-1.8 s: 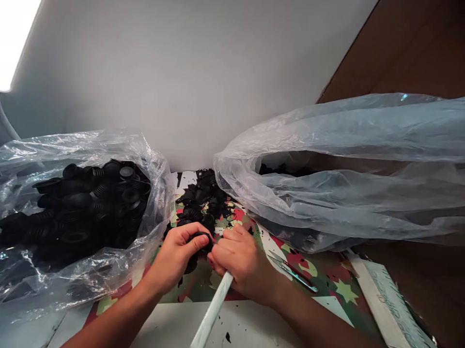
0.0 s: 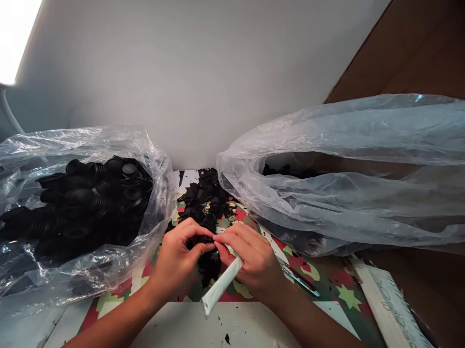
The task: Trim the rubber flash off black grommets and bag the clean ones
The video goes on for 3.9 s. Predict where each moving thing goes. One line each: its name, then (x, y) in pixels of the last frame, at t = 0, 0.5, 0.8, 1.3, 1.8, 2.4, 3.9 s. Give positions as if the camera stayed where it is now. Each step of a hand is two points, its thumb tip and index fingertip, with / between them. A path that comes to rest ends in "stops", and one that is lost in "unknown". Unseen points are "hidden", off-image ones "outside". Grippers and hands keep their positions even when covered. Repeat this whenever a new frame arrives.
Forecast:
black ribbed rubber grommet: (202, 243) (207, 243) (211, 240) (215, 239) (211, 245) (203, 249) (206, 236)
white stick-shaped trimming tool: (224, 280) (246, 219) (246, 221) (221, 260) (211, 251) (213, 270) (241, 235)
left hand: (210, 240)/(215, 242) (215, 245)/(215, 242) (215, 244)/(218, 232) (218, 247)/(221, 229) (214, 257)/(217, 247) (196, 255)/(210, 257) (211, 243)/(209, 227)
right hand: (221, 240)/(213, 246) (239, 221)/(241, 229) (229, 221)/(223, 234) (212, 248)/(224, 249) (214, 255)/(222, 255) (211, 251)/(223, 265) (217, 232)/(221, 249)

